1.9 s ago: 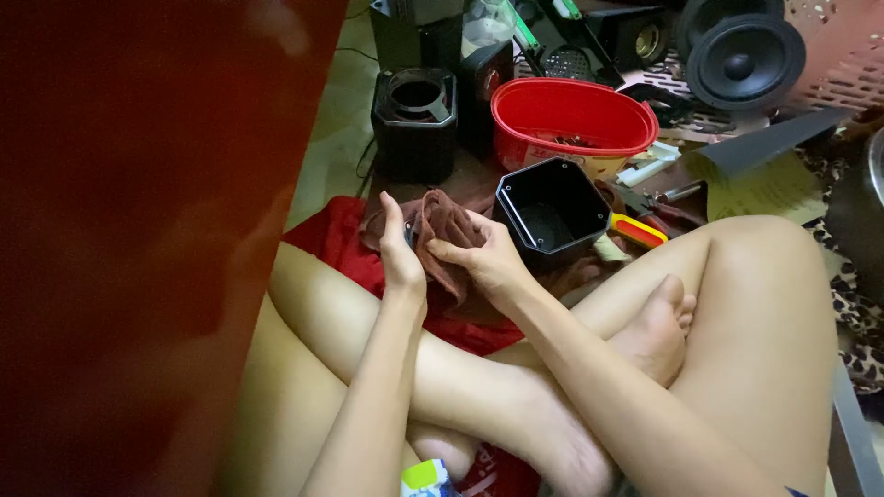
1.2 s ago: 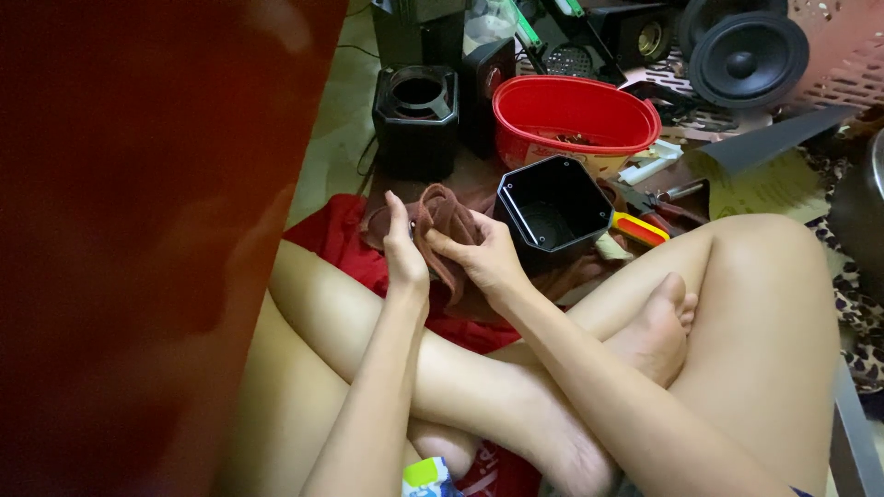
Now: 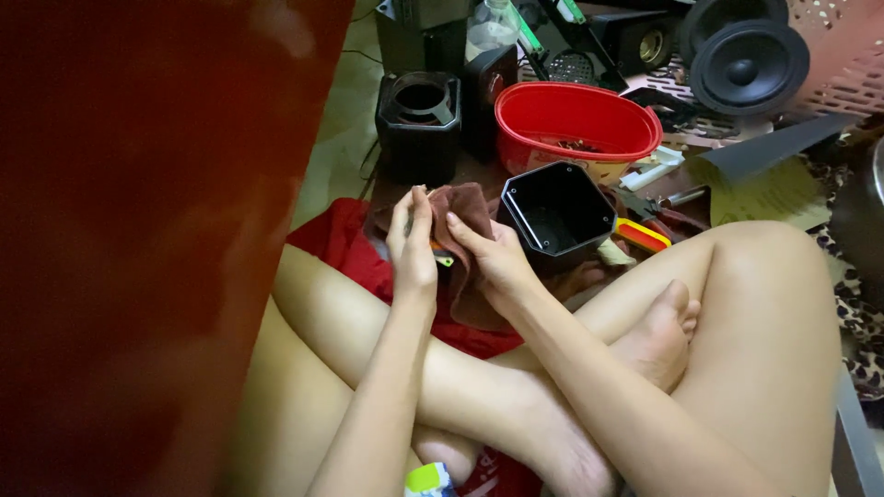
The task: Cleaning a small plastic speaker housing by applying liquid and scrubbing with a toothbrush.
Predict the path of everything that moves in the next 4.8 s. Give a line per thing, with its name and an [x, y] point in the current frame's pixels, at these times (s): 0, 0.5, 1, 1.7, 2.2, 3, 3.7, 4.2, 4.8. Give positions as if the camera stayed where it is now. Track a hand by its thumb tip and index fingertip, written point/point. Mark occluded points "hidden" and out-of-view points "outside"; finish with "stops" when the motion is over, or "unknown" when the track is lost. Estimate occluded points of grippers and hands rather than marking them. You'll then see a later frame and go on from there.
small speaker driver with orange cone: [437, 247] [450, 240] [448, 241] [422, 227] [447, 254] [435, 245] [441, 231] [433, 229] [423, 228]
left hand: [425, 187]/[429, 183] [434, 203]/[437, 179] [434, 206]/[446, 186] [422, 206]/[433, 187] [439, 202]/[439, 193] [417, 217]/[430, 212] [426, 221]/[437, 214] [424, 219]/[438, 233] [405, 212]/[411, 237]
right hand: [444, 212]/[446, 221] [467, 203]/[454, 227] [450, 219]/[455, 219] [448, 216]/[449, 226] [453, 205]/[450, 232] [434, 211]/[444, 214] [465, 201]/[458, 216] [426, 221]/[445, 216] [442, 209]/[445, 213]

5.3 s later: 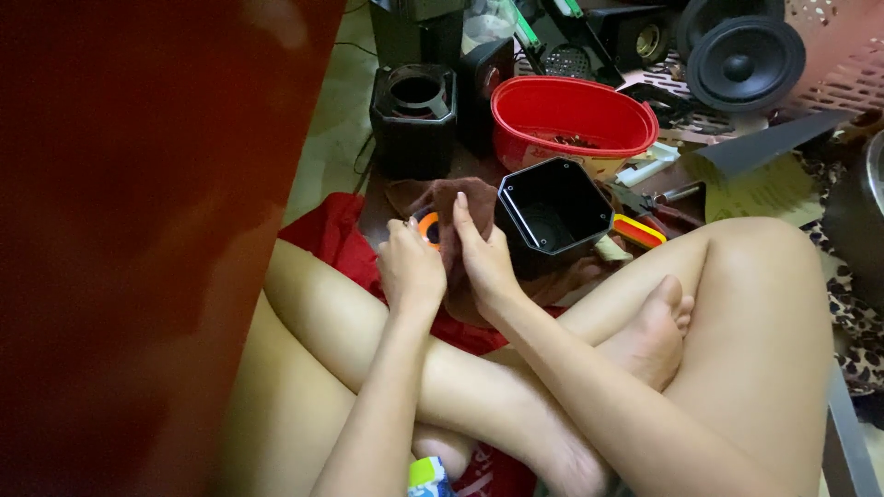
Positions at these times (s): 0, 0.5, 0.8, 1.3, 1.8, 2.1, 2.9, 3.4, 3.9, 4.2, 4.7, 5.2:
small speaker driver with orange cone: [431, 231] [438, 231] [441, 234] [412, 227] [400, 209] [406, 212] [449, 199] [727, 67] [668, 77] [668, 80] [708, 78] [708, 78]
brown cloth: [463, 218] [466, 216] [468, 215] [467, 223] [419, 266] stops
left hand: [412, 223]/[414, 237] [418, 219]/[423, 236] [425, 205]/[430, 220] [384, 202]/[385, 212] [368, 192]/[372, 206] [372, 196]/[377, 208] [378, 186]/[408, 196] [478, 163]/[465, 180] [456, 139]/[474, 175] [444, 153]/[476, 189] [579, 291]/[504, 164] [571, 271]/[504, 179]
right hand: [456, 201]/[446, 210] [439, 219]/[445, 218] [437, 207]/[444, 198] [438, 210]/[443, 215] [407, 280]/[429, 199] [425, 231]/[456, 240] [470, 198]/[478, 239] [736, 97]/[712, 121] [692, 82]/[696, 100] [698, 92]/[692, 105] [758, 97]/[697, 140] [660, 221]/[663, 208]

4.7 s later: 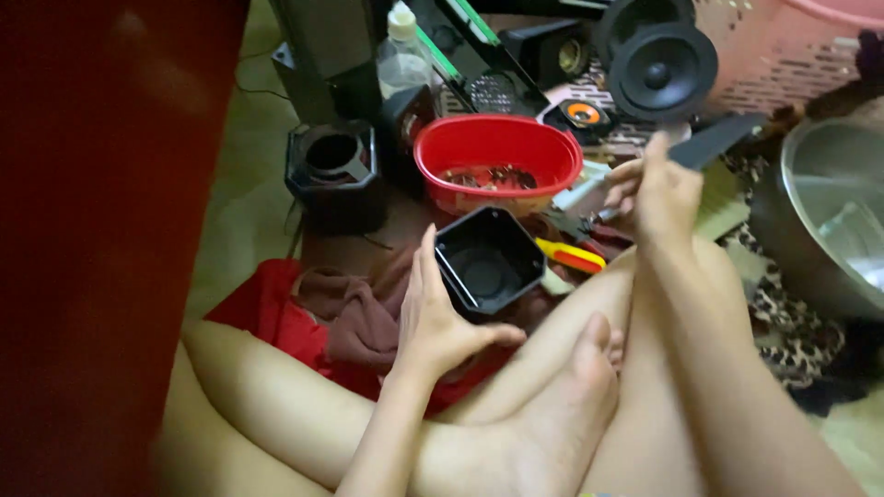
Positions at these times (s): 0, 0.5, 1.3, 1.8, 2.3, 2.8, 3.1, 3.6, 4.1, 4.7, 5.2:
open black plastic speaker housing: [488, 262] [472, 276] [462, 279] [463, 280] [471, 287] [475, 299] [468, 286] [470, 316] [451, 368] [382, 258] [387, 223]
red and black pliers: [580, 232] [580, 232] [580, 232] [588, 241] [620, 233] [674, 215] [682, 232] [801, 321] [674, 327] [613, 330] [497, 345]
left hand: [516, 344]/[431, 225] [504, 328]/[428, 248] [494, 329]/[417, 254] [496, 330]/[418, 253] [480, 316]/[417, 251] [470, 224]/[425, 252] [471, 222]/[422, 234] [492, 257]/[470, 278] [492, 371]/[435, 322] [336, 220]/[372, 215] [340, 180]/[352, 169]
right hand: [664, 135]/[617, 174] [587, 262]/[589, 250] [595, 257]/[605, 240] [600, 246]/[612, 229] [633, 230]/[641, 227] [702, 244]/[694, 237] [707, 252]/[699, 232] [771, 308]/[741, 323] [678, 314]/[676, 337] [619, 290]/[619, 312] [489, 326]/[508, 355]

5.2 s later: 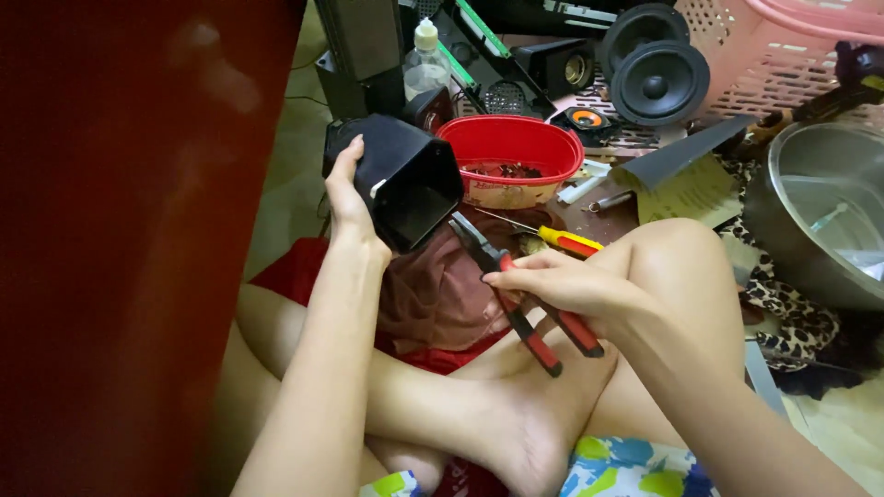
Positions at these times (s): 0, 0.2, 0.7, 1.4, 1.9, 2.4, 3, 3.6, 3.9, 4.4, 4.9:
brown cloth: [442, 293] [442, 293] [442, 293] [442, 293] [442, 293] [442, 293] [442, 293] [421, 299] [398, 274] [372, 276] [372, 276]
open black plastic speaker housing: [401, 182] [401, 183] [396, 184] [391, 174] [396, 155] [389, 179] [464, 235] stops
red and black pliers: [501, 266] [490, 264] [476, 276] [484, 285] [497, 300] [568, 259] [584, 237] [584, 225] [593, 221] [641, 171] [630, 107]
square metal plate: hidden hidden hidden [430, 232] [432, 242] [499, 178] [538, 141] [554, 133] [562, 132] [601, 113] hidden
left hand: [359, 144]/[369, 139] [365, 144]/[369, 140] [381, 137]/[363, 185] [373, 133]/[373, 150] [370, 116]/[371, 114] [328, 144]/[375, 147] [412, 242]/[470, 290] [375, 249]/[362, 261] [298, 196]/[299, 217] [374, 199]/[363, 196] [473, 162]/[462, 164]
right hand: [493, 276]/[511, 301] [487, 279]/[515, 292] [468, 299]/[490, 305] [487, 323]/[497, 337] [501, 344]/[523, 365] [552, 289]/[560, 317] [572, 254]/[566, 271] [588, 243]/[554, 250] [601, 244]/[564, 248] [635, 174]/[626, 195] [611, 107]/[622, 107]

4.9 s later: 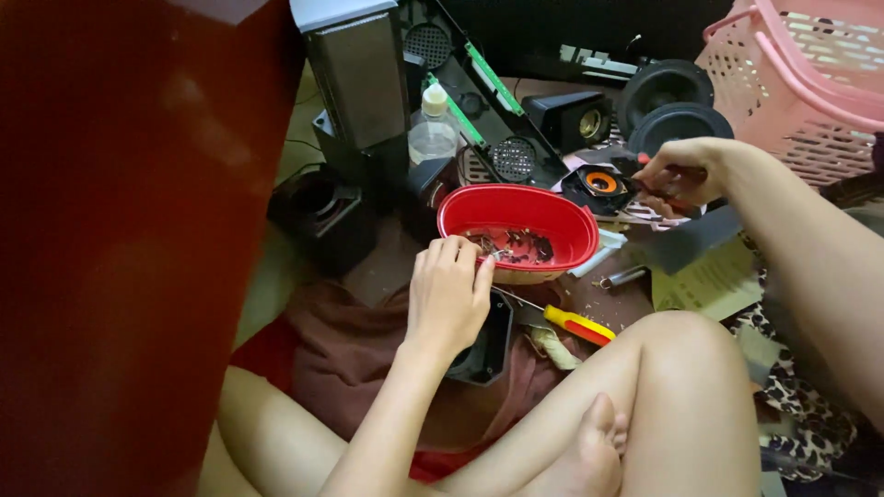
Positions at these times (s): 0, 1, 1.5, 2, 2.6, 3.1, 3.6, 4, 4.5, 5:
red and black pliers: [660, 182] [676, 218] [622, 350] [617, 337] [652, 328] [622, 236] [613, 248] [602, 255] [613, 280] [613, 280]
teal and white toothbrush: [877, 343] [877, 343] [877, 343] [877, 343] [877, 343] [877, 343] [877, 343] [877, 343] [877, 343] outside
left hand: [490, 261]/[478, 257] [434, 278]/[421, 262] [531, 385]/[404, 326] [509, 365]/[441, 313] [491, 394]/[422, 309] [496, 384]/[426, 308] [498, 382]/[424, 306] [496, 379]/[423, 305] [493, 381]/[419, 316] [495, 375]/[422, 312]
right hand: [639, 179]/[651, 182] [677, 223]/[657, 232] [629, 359]/[584, 362] [631, 345]/[596, 351] [678, 305]/[641, 327] [619, 256]/[624, 262] [596, 266]/[632, 244] [595, 271]/[627, 243] [747, 252]/[756, 258] [838, 310]/[861, 306]

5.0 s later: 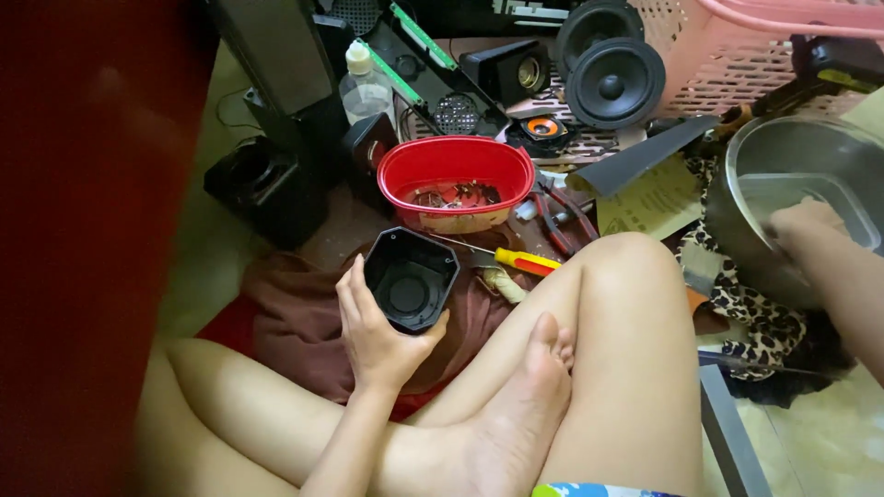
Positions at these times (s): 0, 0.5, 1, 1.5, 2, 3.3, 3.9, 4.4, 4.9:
open black plastic speaker housing: [409, 279] [407, 281] [400, 284] [400, 284] [394, 285] [392, 282] [393, 282] [396, 283] [386, 293]
teal and white toothbrush: [818, 203] [846, 185] [837, 149] [417, 296] [402, 291] [380, 312] [399, 315] [405, 304] [416, 303]
left hand: [442, 312]/[361, 256] [439, 314]/[359, 258] [436, 319]/[336, 264] [430, 336]/[341, 253] [419, 332]/[349, 259] [416, 326]/[344, 259] [417, 327]/[346, 259] [419, 328]/[349, 261] [407, 329]/[325, 265]
right hand: [774, 229]/[795, 223] [848, 216]/[869, 218] [882, 187]/[876, 198] [472, 290]/[456, 275] [451, 292]/[441, 283] [423, 306]/[423, 300] [439, 301]/[438, 297] [450, 286]/[446, 279] [464, 288]/[458, 286]

